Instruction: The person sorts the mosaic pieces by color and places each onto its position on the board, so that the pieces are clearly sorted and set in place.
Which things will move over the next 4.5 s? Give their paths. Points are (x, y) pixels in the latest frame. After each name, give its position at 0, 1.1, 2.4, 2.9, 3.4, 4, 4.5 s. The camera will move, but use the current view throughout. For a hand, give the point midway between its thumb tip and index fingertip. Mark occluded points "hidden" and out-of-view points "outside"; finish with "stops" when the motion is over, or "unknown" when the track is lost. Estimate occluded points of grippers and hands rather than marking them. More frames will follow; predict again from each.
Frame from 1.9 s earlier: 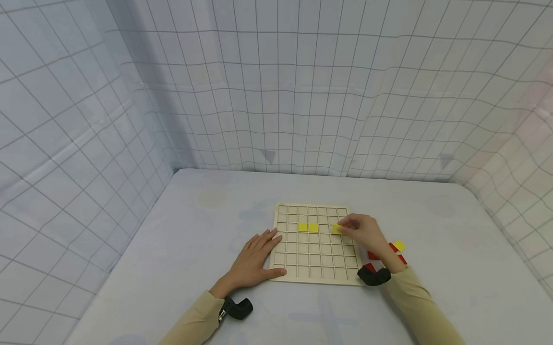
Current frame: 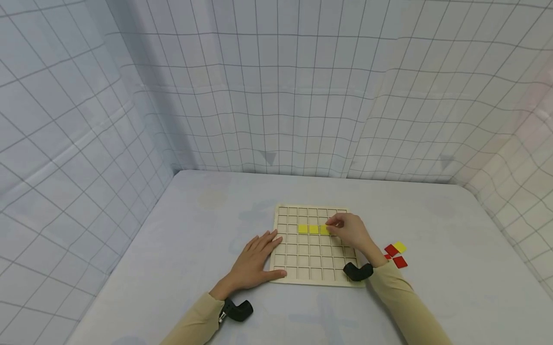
right hand: (318, 227) (316, 228) (324, 231) (340, 227) (362, 225) (380, 231) (386, 239)

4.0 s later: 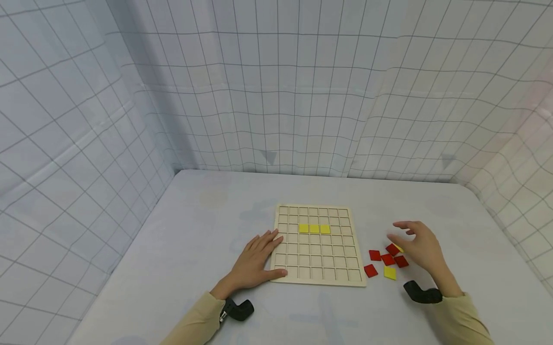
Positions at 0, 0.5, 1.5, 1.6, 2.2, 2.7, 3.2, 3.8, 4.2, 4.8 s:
yellow square mosaic piece: (400, 249) (401, 247) (402, 242) (402, 242) (404, 241) (404, 240) (403, 242) (402, 238) (398, 231) (378, 225)
right hand: (381, 230) (386, 239) (389, 243) (389, 243) (392, 244) (392, 242) (394, 243) (394, 240) (388, 230) (368, 226)

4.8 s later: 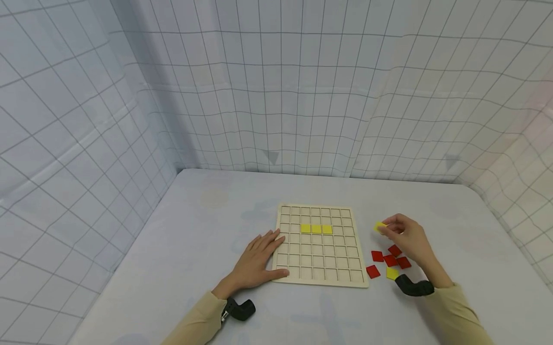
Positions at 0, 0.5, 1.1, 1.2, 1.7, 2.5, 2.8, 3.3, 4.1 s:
yellow square mosaic piece: (381, 226) (364, 225) (348, 227) (345, 227) (339, 230) stops
right hand: (371, 227) (356, 226) (341, 225) (338, 225) (332, 227) stops

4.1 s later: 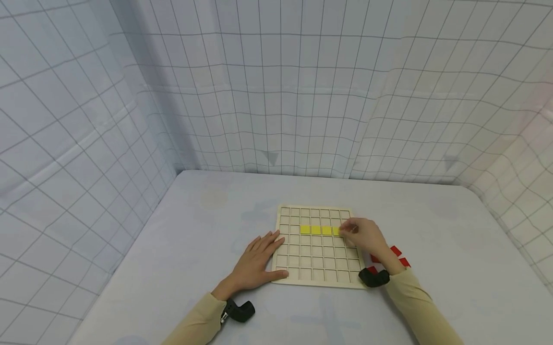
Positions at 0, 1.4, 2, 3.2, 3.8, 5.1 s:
yellow square mosaic piece: (393, 274) (393, 274) (393, 274) (391, 272) (393, 271) (373, 248)
right hand: (331, 232) (368, 255) (375, 270) (381, 275) (381, 275) (365, 248)

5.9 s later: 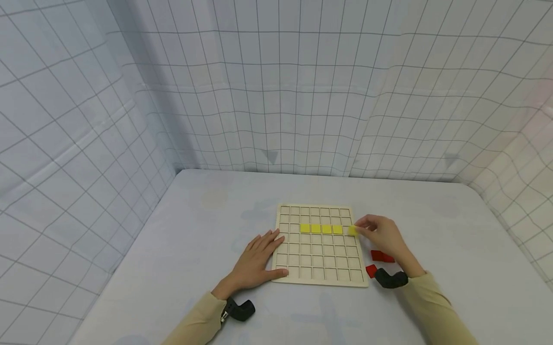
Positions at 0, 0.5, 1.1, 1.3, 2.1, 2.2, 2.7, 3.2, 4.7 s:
right hand: (347, 229) (343, 227) (342, 227) (342, 227) (341, 227) (341, 227) (341, 229) (346, 232) (361, 265)

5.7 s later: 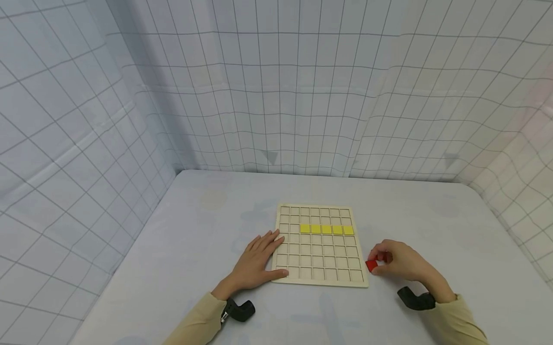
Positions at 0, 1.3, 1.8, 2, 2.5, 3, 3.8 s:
red square mosaic piece: (372, 265) (374, 261) (372, 259) (371, 256) (362, 250) (351, 245) (333, 239)
right hand: (361, 266) (365, 260) (362, 257) (362, 255) (355, 250) (343, 245) (326, 240)

